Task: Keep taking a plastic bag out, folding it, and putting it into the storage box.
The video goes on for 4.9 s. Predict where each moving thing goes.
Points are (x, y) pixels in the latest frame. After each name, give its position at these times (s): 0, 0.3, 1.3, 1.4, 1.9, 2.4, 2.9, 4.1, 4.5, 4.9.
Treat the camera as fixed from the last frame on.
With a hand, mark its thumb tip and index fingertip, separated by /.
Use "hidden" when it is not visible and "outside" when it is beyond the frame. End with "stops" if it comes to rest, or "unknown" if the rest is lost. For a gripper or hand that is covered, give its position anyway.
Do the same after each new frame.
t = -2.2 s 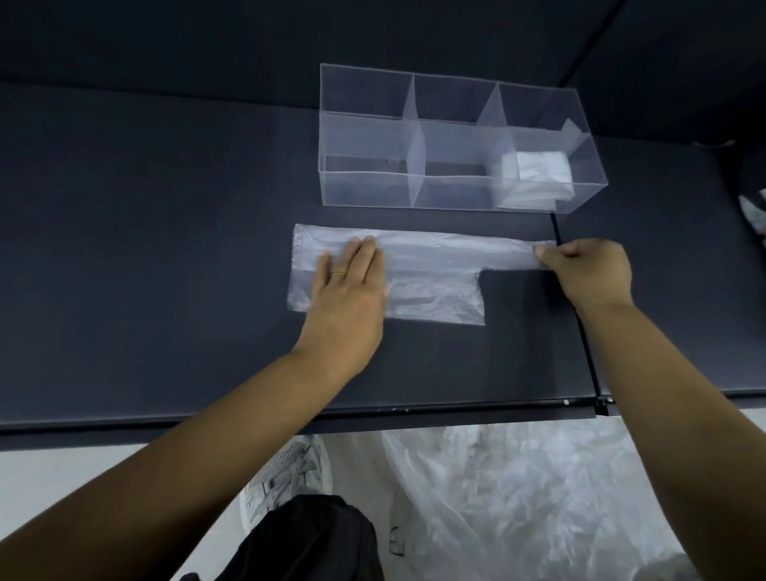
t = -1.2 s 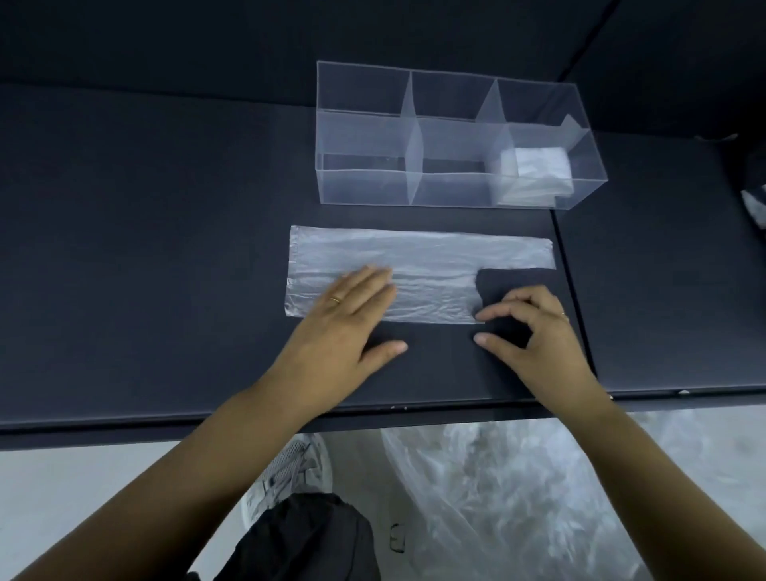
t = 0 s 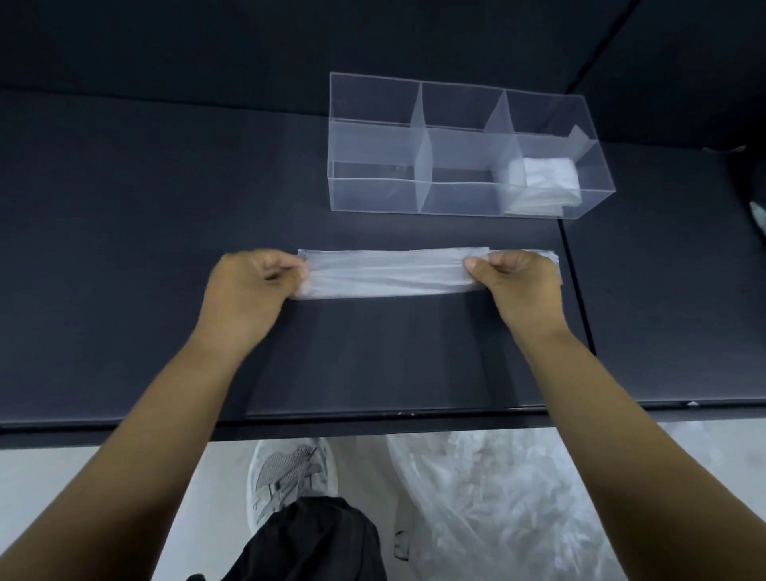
translucent plastic bag: (416, 272) (419, 271) (421, 270) (423, 270) (462, 330) (426, 304) (412, 317) (400, 312) (400, 313) (400, 320)
left hand: (304, 267)/(310, 265) (384, 290)/(388, 265) (400, 319)/(379, 259) (403, 318)/(380, 262) (487, 401)/(481, 302) (461, 309)/(489, 304) (372, 249)/(385, 244) (441, 370)/(412, 306) (448, 379)/(412, 302) (425, 381)/(431, 347)
right hand: (468, 258)/(471, 277) (465, 252)/(474, 274) (533, 265)/(532, 240) (529, 260)/(529, 253) (574, 384)/(564, 359) (483, 340)/(460, 317) (453, 346)/(458, 342) (443, 348)/(453, 334) (441, 354)/(456, 358) (439, 362)/(456, 354)

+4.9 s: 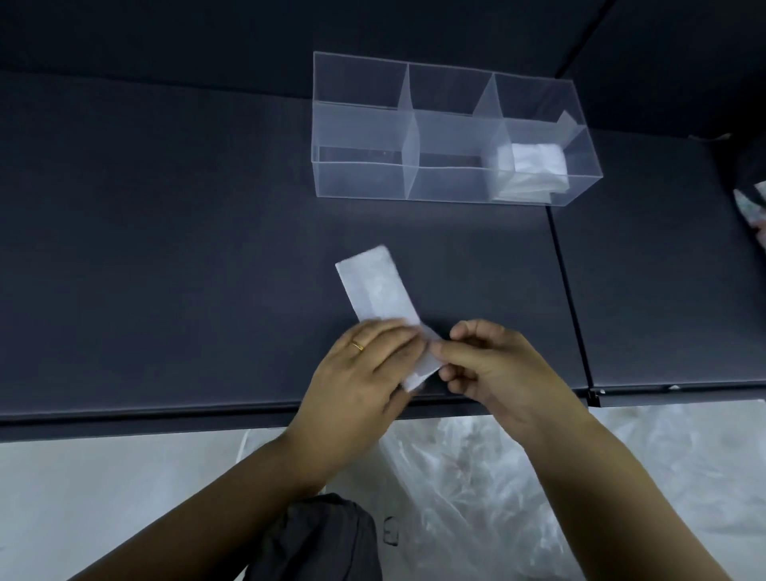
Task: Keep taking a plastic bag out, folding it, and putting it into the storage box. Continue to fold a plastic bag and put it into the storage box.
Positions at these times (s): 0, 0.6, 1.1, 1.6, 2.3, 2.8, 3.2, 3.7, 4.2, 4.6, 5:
translucent plastic bag: (387, 307) (385, 299) (384, 291) (380, 297) (505, 213) (533, 167) (540, 162) stops
translucent plastic bag: hidden hidden hidden hidden hidden hidden hidden (504, 489) (453, 361) (426, 347) (460, 292)
left hand: (413, 368)/(419, 334) (374, 289)/(371, 314) (390, 316)/(376, 271) (402, 325)/(352, 256) (436, 265)/(430, 268) (422, 340)/(412, 335) (427, 352)/(419, 302) (409, 300)/(433, 292) (407, 324)/(402, 264) (444, 299)/(407, 279) (370, 260)/(370, 271)
right hand: (427, 349)/(444, 340) (403, 314)/(406, 315) (393, 298)/(398, 302) (396, 303)/(404, 299) (524, 214)/(541, 226) (544, 167)/(578, 159) (457, 425)/(466, 413) (563, 373)/(557, 423) (540, 246)/(539, 272) (482, 329)/(450, 248) (555, 216)/(532, 227)

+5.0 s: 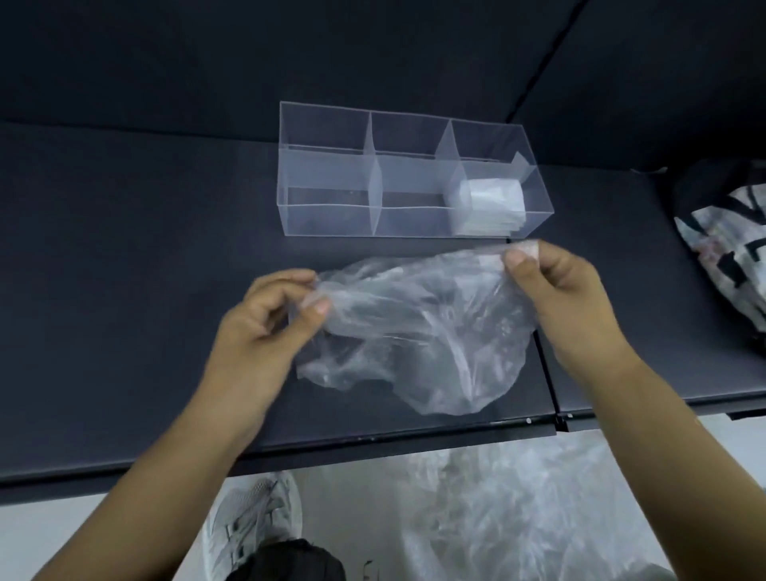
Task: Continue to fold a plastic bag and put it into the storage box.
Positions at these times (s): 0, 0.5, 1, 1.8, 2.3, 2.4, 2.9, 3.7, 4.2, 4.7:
translucent plastic bag: (421, 328) (404, 387) (356, 354) (363, 339) (358, 345) (359, 347) (358, 318) (376, 356) (389, 358) (392, 354)
left hand: (331, 302)/(331, 313) (315, 260)/(327, 248) (271, 261)/(276, 270) (273, 252)/(279, 268) (285, 356)/(301, 364) (295, 362)/(306, 372) (268, 341)/(277, 352) (316, 359)/(319, 321) (347, 369)/(314, 302) (334, 323)/(303, 266)
right hand: (506, 253)/(487, 263) (464, 241)/(476, 283) (499, 283)/(504, 286) (519, 268)/(526, 253) (448, 458)/(446, 454) (455, 445)/(467, 459) (513, 374)/(511, 350) (396, 360)/(393, 310) (479, 346)/(520, 307) (477, 287)/(498, 251)

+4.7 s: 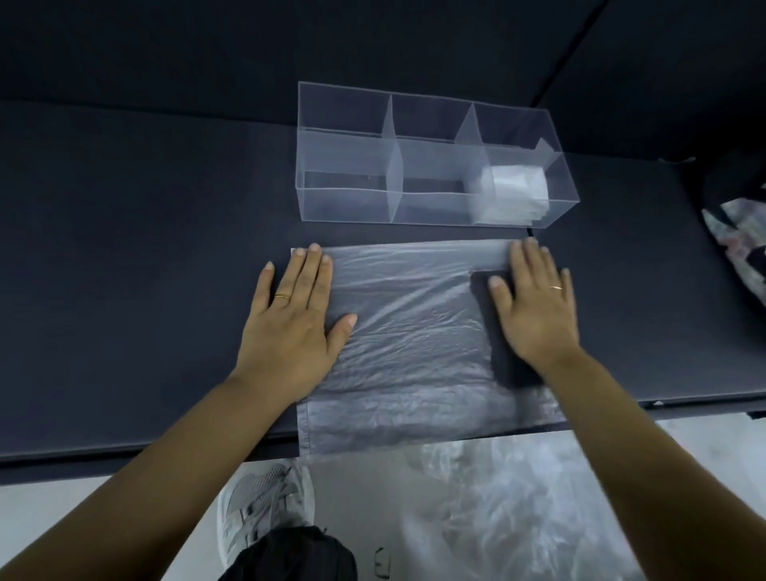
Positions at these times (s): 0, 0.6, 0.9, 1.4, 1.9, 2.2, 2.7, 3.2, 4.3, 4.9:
translucent plastic bag: (409, 344) (396, 349) (373, 331) (374, 306) (369, 306) (370, 306) (363, 305) (368, 304) (372, 288) (378, 286)
left hand: (352, 310)/(320, 252) (335, 440)/(354, 427) (291, 391)/(310, 380) (290, 258)/(279, 282) (347, 301)/(340, 270) (344, 319)/(302, 254) (345, 335)/(277, 260) (374, 379)/(355, 315) (270, 289)/(278, 292) (347, 327)/(328, 274)
right hand: (497, 278)/(519, 241) (362, 463)/(357, 411) (502, 388)/(490, 397) (515, 290)/(524, 305) (508, 283)/(521, 296) (513, 283)/(527, 293) (375, 315)/(387, 262) (443, 355)/(447, 342) (423, 282)/(418, 287) (423, 278)/(428, 291)

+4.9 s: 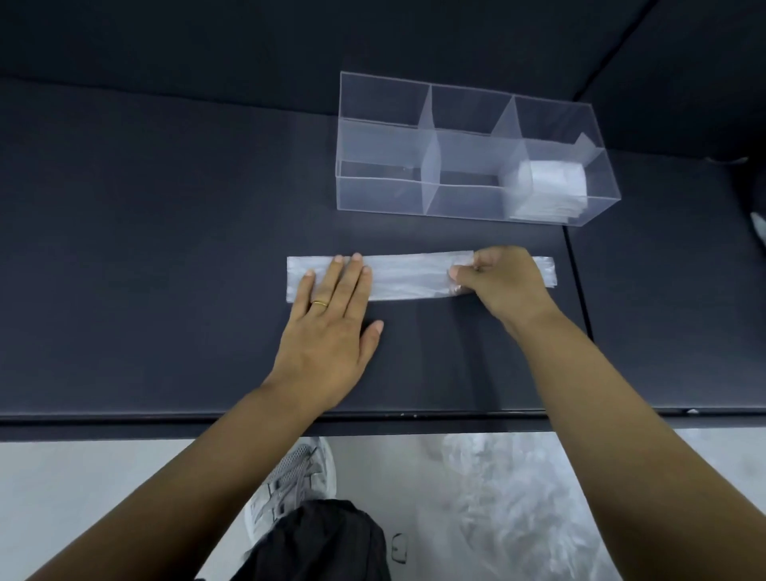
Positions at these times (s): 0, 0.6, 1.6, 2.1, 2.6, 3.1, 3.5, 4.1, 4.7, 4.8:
translucent plastic bag: (409, 277) (414, 279) (446, 329) (410, 286) (409, 311) (410, 313) (419, 301) (411, 296) stops
left hand: (379, 315)/(362, 263) (380, 327)/(359, 280) (521, 424)/(508, 334) (425, 282)/(453, 273) (367, 247)/(373, 247) (452, 415)/(438, 331) (439, 329)/(437, 345) (377, 255)/(372, 252) (421, 317)/(399, 250) (421, 318)/(392, 249)
right hand: (455, 271)/(458, 284) (491, 307)/(517, 255) (555, 416)/(548, 386) (453, 329)/(442, 320) (454, 343)/(459, 332) (459, 339)/(462, 339) (459, 349)/(451, 291) (428, 301)/(432, 307) (419, 309)/(427, 311) (420, 307)/(428, 314)

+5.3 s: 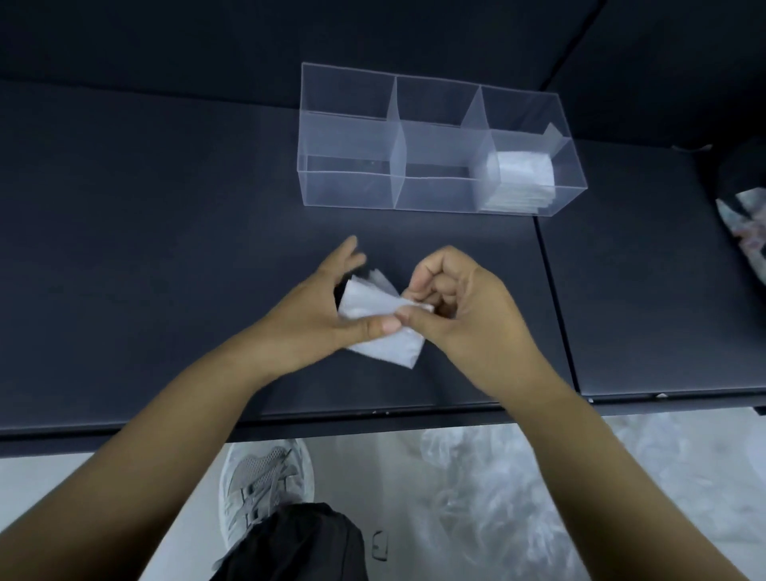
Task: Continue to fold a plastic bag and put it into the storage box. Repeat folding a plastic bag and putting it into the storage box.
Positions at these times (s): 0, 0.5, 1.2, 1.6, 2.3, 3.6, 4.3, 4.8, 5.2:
translucent plastic bag: (384, 322) (502, 229) (519, 175) (527, 171) stops
translucent plastic bag: hidden hidden hidden hidden (627, 462) (475, 329) (560, 394) (408, 365) (411, 342)
left hand: (405, 315)/(364, 236) (418, 275)/(420, 277) (433, 367)/(408, 308) (436, 363)/(411, 298) (544, 379)/(510, 303) (449, 287)/(450, 279) (590, 254)/(572, 266) (351, 248)/(354, 266) (332, 238)/(332, 269)
right hand: (396, 313)/(410, 294) (523, 223)/(532, 230) (534, 166)/(557, 171) (488, 515)/(506, 486) (759, 353)/(663, 339) (571, 309)/(563, 318) (604, 214)/(586, 233) (563, 336)/(544, 295) (570, 296)/(555, 314)

